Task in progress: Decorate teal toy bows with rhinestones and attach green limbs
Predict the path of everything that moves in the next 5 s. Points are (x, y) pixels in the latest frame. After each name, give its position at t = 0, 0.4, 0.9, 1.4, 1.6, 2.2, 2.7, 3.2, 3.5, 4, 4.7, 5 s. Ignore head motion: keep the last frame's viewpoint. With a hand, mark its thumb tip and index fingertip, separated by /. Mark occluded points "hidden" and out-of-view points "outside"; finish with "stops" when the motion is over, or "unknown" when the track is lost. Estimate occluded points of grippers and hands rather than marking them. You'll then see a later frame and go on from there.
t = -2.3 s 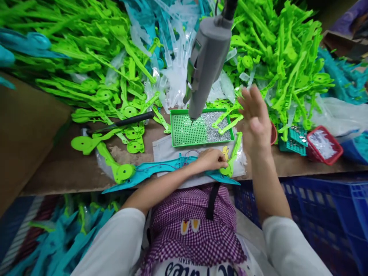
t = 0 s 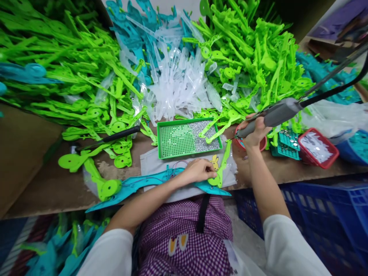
grey electric screwdriver: (270, 118) (270, 117) (263, 114) (263, 99) (207, 103) (206, 101) (271, 148) (269, 150) (265, 152) (212, 103) (223, 103) (257, 153)
right hand: (259, 118)/(248, 119) (258, 116)/(248, 118) (252, 115)/(245, 120) (248, 101)/(226, 105) (190, 104)/(187, 110) (192, 103)/(188, 106) (269, 155)/(244, 144) (257, 156)/(244, 151) (258, 159)/(243, 153) (191, 109)/(188, 111) (201, 105)/(196, 108) (261, 155)/(230, 145)

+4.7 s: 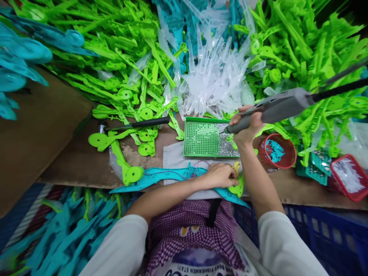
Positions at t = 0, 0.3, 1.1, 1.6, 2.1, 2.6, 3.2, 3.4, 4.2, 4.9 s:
grey electric screwdriver: (272, 110) (347, 196) hidden outside (289, 164) (202, 73) stops
teal bow base with green limbs: (185, 173) (185, 173) (184, 172) (184, 171) (187, 176) (187, 177) (187, 179) (189, 179) (191, 177) (193, 178)
left hand: (238, 184)/(236, 180) (236, 181)/(235, 179) (238, 181)/(236, 180) (238, 183)/(236, 181) (197, 181)/(195, 176) (195, 185)/(196, 176) (204, 168)/(204, 167) (203, 168)/(205, 167) (194, 180)/(194, 178) (193, 178)/(194, 179)
right hand: (258, 111)/(242, 110) (353, 196)/(295, 168) (295, 233)/(271, 208) (301, 183)/(285, 170) (241, 163)/(242, 157) (188, 192)/(193, 189) (192, 197)/(190, 190) (193, 198)/(192, 193) (205, 168)/(203, 167) (205, 177)/(201, 170)

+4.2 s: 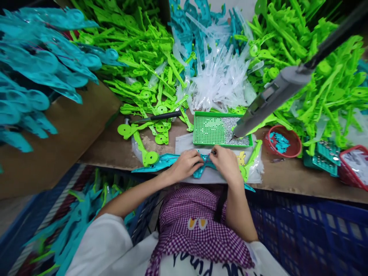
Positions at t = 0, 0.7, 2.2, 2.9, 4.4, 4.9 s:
right hand: (212, 154)/(211, 154) (212, 157)/(209, 153) (207, 163)/(202, 159) (207, 159)/(207, 159) (205, 156)/(207, 159) (204, 156)/(208, 159)

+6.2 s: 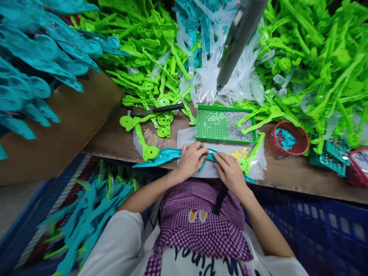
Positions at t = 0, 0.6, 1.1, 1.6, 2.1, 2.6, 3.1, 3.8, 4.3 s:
teal bow base with green limbs: (201, 156) (203, 156) (200, 156) (200, 155) (200, 155) (200, 156) (202, 152) (202, 152) (192, 155)
left hand: (206, 155)/(208, 153) (207, 171)/(209, 155) (208, 171)/(209, 155) (208, 170)/(209, 156) (208, 170)/(208, 156) (206, 167)/(208, 155) (205, 163)/(208, 154) (203, 160)/(208, 153) (204, 165)/(206, 159)
right hand: (217, 165)/(213, 154) (228, 162)/(226, 158) (227, 158)/(227, 161) (226, 159)/(226, 161) (227, 158)/(226, 157) (239, 153)/(235, 144) (236, 162)/(233, 151) outside (196, 130)/(179, 122)

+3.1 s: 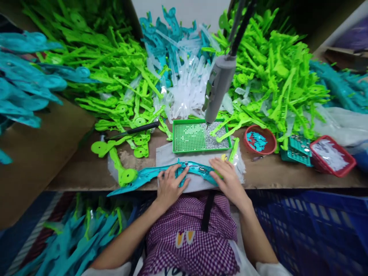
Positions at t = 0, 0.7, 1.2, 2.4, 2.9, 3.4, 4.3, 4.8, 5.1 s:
teal bow base with green limbs: (182, 168) (182, 167) (173, 172) (173, 172) (173, 172) (175, 171) (176, 173) (177, 173) (173, 175)
teal bow cover shell: hidden hidden hidden (158, 73) (156, 84) (166, 94) (181, 111) (134, 130) (168, 167)
right hand: (213, 173)/(209, 162) (327, 106)/(321, 103) (154, 155)/(138, 150) (156, 70)/(159, 74) (148, 67)/(154, 72) unknown

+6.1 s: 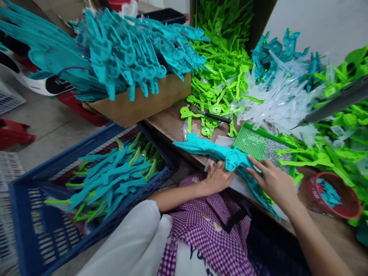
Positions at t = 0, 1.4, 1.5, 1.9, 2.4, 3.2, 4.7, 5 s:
teal bow base with green limbs: (223, 165) (219, 170) (219, 170) (228, 166) (231, 164) stops
teal bow cover shell: (231, 158) (227, 165) (227, 165) (232, 163) stops
left hand: (234, 175)/(237, 167) (218, 178)/(222, 176) (215, 178)/(221, 176) (219, 160)/(224, 152) stops
right hand: (251, 170)/(251, 156) (246, 174)/(245, 166) (246, 175)/(245, 167) (250, 175)/(249, 168) (262, 176)/(259, 168) (341, 183)/(334, 181) (256, 170)/(252, 176) (255, 170)/(250, 170)

